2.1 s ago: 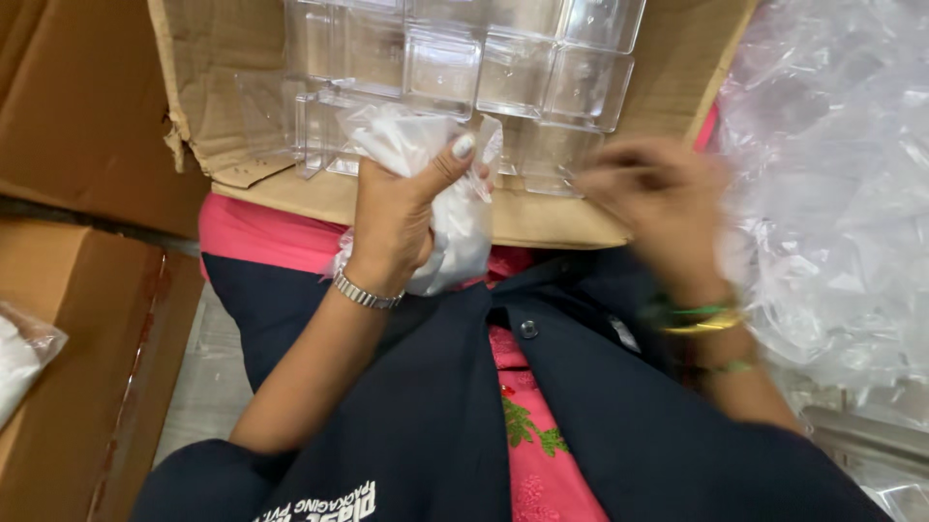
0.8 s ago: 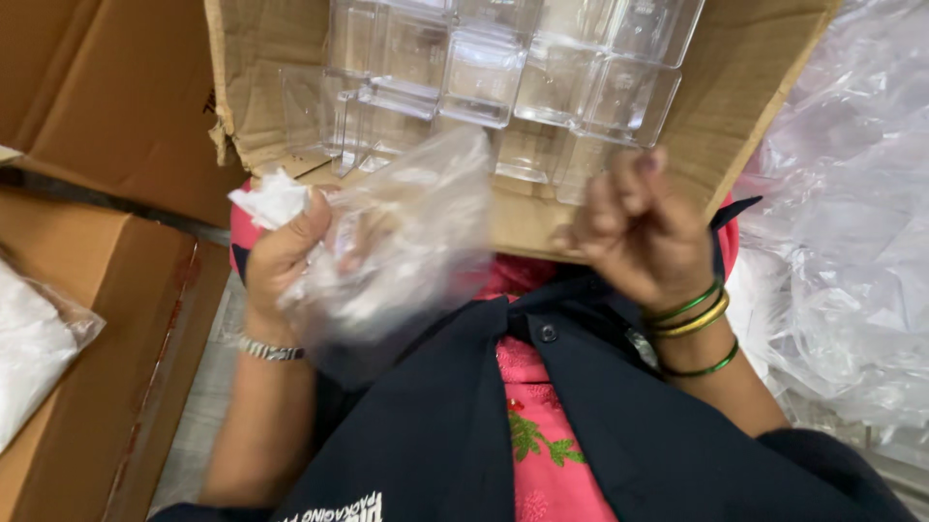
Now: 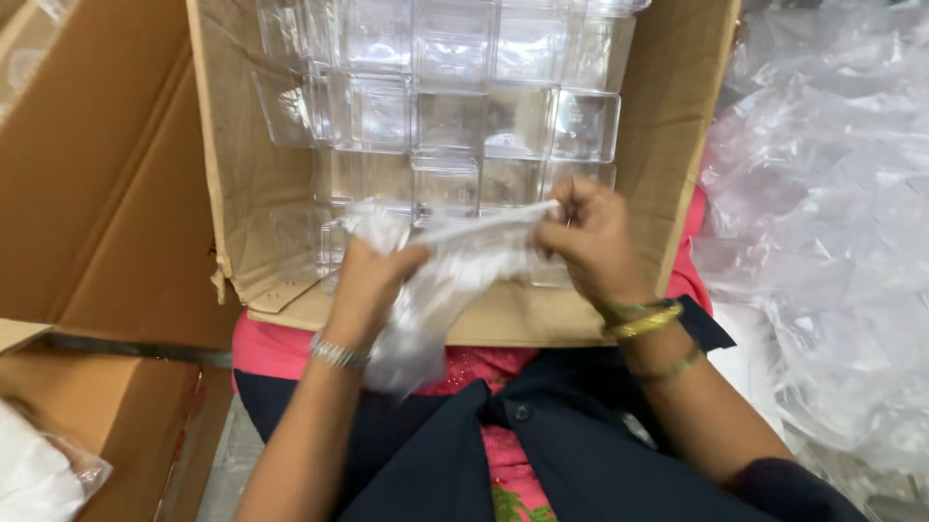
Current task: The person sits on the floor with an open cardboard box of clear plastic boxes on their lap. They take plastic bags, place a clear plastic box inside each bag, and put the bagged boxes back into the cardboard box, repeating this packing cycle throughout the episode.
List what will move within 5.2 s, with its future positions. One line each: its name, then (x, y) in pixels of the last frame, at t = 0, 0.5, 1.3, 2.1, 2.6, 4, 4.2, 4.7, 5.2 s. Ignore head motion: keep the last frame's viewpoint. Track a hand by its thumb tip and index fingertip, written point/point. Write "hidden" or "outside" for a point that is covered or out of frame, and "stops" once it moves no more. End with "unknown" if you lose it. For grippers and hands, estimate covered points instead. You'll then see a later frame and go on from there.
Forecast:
bunch of thin plastic bags: (389, 290) (379, 310) (400, 348) (306, 379) (313, 367) (392, 362) (398, 364) (408, 358) (394, 363)
clear plastic bag: (457, 276) (446, 186) (515, 288) hidden hidden hidden hidden hidden hidden
clear plastic box: (447, 181) (447, 150) (517, 291) hidden hidden hidden hidden hidden hidden
clear plastic box: hidden hidden hidden hidden hidden (513, 254) (524, 254) (498, 292) (508, 300)
left hand: (423, 243)/(412, 245) (417, 170)/(403, 189) (470, 251)/(471, 251) (404, 265)/(377, 281) (437, 264)/(411, 266) (513, 290)/(518, 266) (501, 290)/(510, 254) (453, 265)/(490, 240) (495, 293)/(505, 265)
right hand: (535, 226)/(551, 212) (484, 146)/(485, 130) (560, 251)/(530, 244) (798, 256)/(791, 234) (695, 220)/(722, 203) (560, 236)/(541, 240) (577, 230)/(556, 235) (524, 362)/(542, 318) (537, 331)/(563, 218)

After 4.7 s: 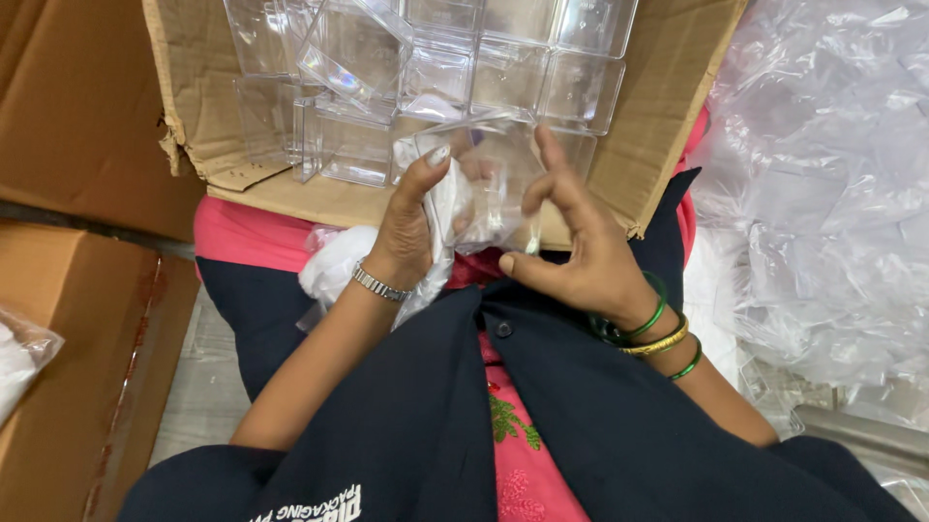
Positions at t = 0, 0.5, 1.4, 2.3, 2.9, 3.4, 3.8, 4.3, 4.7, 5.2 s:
bunch of thin plastic bags: (385, 254) (369, 256) (361, 259) (430, 127) (447, 152) (450, 156) (447, 131) (450, 227) (458, 156) (484, 193)
clear plastic box: (486, 188) (496, 198) (529, 246) hidden hidden hidden hidden hidden (556, 198) (463, 296)
clear plastic bag: hidden hidden hidden (476, 231) (535, 236) (525, 252) (523, 220) (499, 227) (533, 220) (461, 308)
left hand: (440, 153)/(481, 134) (484, 187)/(495, 163) (519, 268)/(520, 224) (518, 126)/(511, 81) (522, 168)/(497, 157) (510, 181)/(503, 163) (495, 150)/(490, 141) (484, 153)/(473, 153) (498, 144)/(509, 143) (516, 229)/(515, 212)
right hand: (507, 263)/(531, 218) (525, 229)/(567, 108) (516, 300)/(546, 200) (504, 190)/(518, 173) (601, 166)/(608, 160) (635, 153)/(605, 171) (636, 143)/(646, 121) (566, 167)/(555, 134) (607, 151)/(586, 127) (570, 234)/(535, 232)

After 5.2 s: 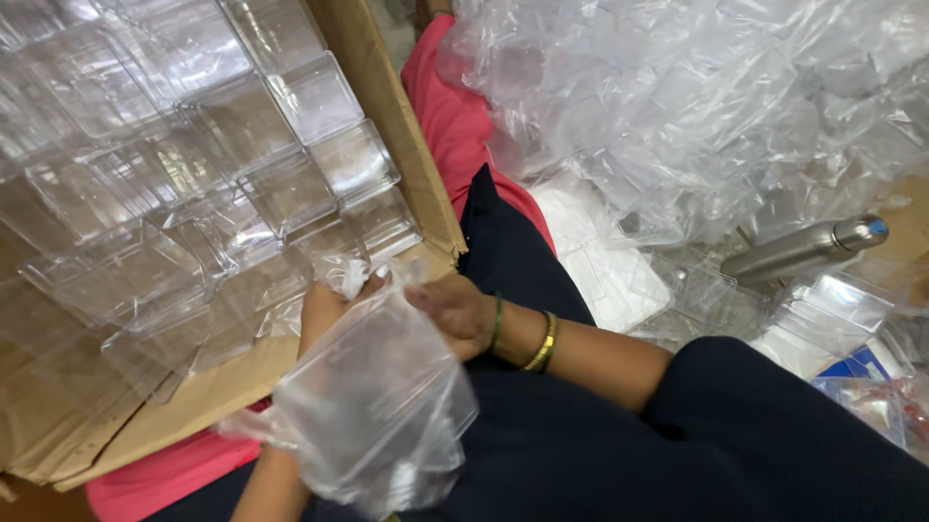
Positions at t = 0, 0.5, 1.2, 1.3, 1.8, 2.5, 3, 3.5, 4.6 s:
bunch of thin plastic bags: (337, 290) (112, 381) (225, 420) (219, 432) (163, 460) (150, 414) (199, 423) (203, 454) (233, 399)
clear plastic bag: hidden hidden hidden (271, 378) (218, 387) (231, 368) (207, 298) (316, 292) outside
clear plastic box: hidden hidden (125, 273) (125, 273) (125, 273) (125, 273) (142, 251) (305, 279) outside
left hand: (385, 298)/(377, 284) (93, 346)/(38, 325) (228, 317)/(210, 299) (224, 324)/(209, 307) (133, 367)/(112, 374) (118, 321)/(115, 329) (126, 294)/(110, 299) (220, 304)/(243, 317) (287, 296)/(264, 266)
right hand: (415, 280)/(387, 299) outside (359, 223)/(345, 208) (299, 319)/(277, 301) (224, 308)/(220, 301) (213, 227)/(208, 206) (218, 230)/(197, 209) (309, 222)/(281, 218) outside

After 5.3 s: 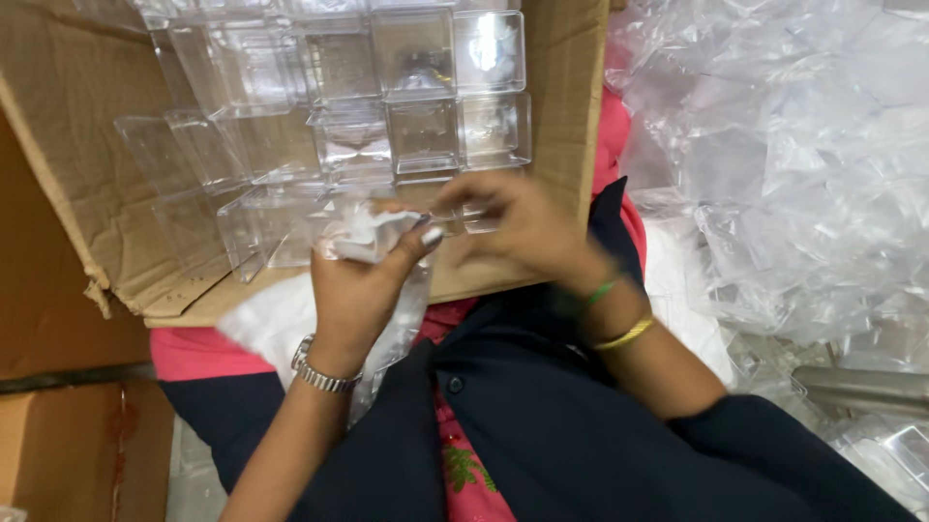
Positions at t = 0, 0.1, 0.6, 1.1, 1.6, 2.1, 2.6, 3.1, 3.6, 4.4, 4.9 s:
bunch of thin plastic bags: (337, 304) (325, 312) (274, 371) (256, 358) (203, 293) (180, 268) (281, 269) (310, 305) (327, 306) (351, 304) (364, 306)
clear plastic bag: hidden hidden (371, 318) (344, 318) (240, 185) (211, 210) (342, 265) (365, 301) (384, 315) (370, 356) (397, 369)
clear plastic box: (160, 152) (160, 152) (160, 152) (160, 152) (160, 152) (170, 137) (338, 155) (382, 209) (426, 214) (476, 228) (472, 249)
left hand: (413, 232)/(404, 216) (389, 225)/(378, 213) (341, 271)/(330, 266) (314, 258)/(315, 266) (174, 169)/(163, 176) (134, 153)/(115, 152) (309, 208)/(283, 156) (338, 258)/(348, 203) (360, 277)/(355, 218) (408, 307)/(414, 240) (424, 284)/(419, 212)
right hand: (473, 227)/(466, 185) (411, 255)/(405, 227) (402, 246)/(402, 244) (372, 234)/(376, 254) (268, 139)/(270, 121) (201, 158)/(188, 138) (375, 178)/(375, 128) (419, 275)/(413, 162) (463, 294)/(476, 142) (513, 307)/(530, 163) (525, 319)/(552, 148)

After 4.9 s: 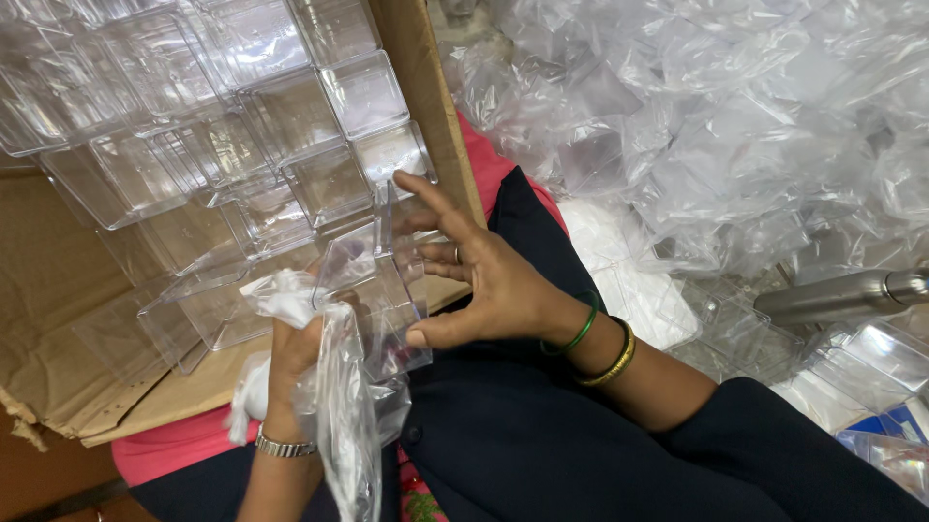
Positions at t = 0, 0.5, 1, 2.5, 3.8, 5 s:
bunch of thin plastic bags: (298, 362) (295, 358) (320, 347) (349, 322) (365, 334) (338, 320)
clear plastic bag: (345, 413) (349, 423) (390, 424) (490, 313) (511, 314) (491, 349)
clear plastic box: (374, 283) (380, 300) (406, 291) hidden hidden (497, 345)
left hand: (346, 326)/(335, 259) (345, 322)/(332, 253) (381, 316)/(374, 223) (450, 245)/(471, 259) (488, 272)/(488, 281) (463, 259)/(470, 249)
right hand: (419, 337)/(412, 174) (429, 372)/(392, 230) (448, 365)/(429, 223) (591, 268)/(592, 260) (563, 274)/(558, 271) (544, 307)/(491, 283)

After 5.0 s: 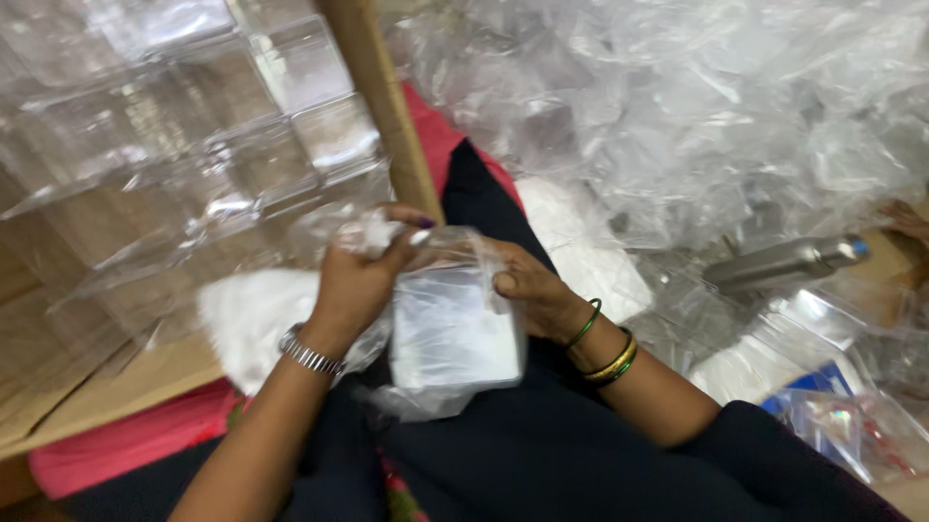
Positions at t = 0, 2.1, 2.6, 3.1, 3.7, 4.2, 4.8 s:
bunch of thin plastic bags: (283, 304) (127, 461) (140, 455) (105, 477) (63, 487) (153, 439) (196, 392)
clear plastic box: hidden hidden (35, 330) outside outside (148, 276) (240, 262)
left hand: (417, 234)/(424, 223) (87, 334)/(21, 349) (98, 325)/outside (21, 327)/outside outside (152, 317)/(145, 261) (234, 285)/(206, 226)

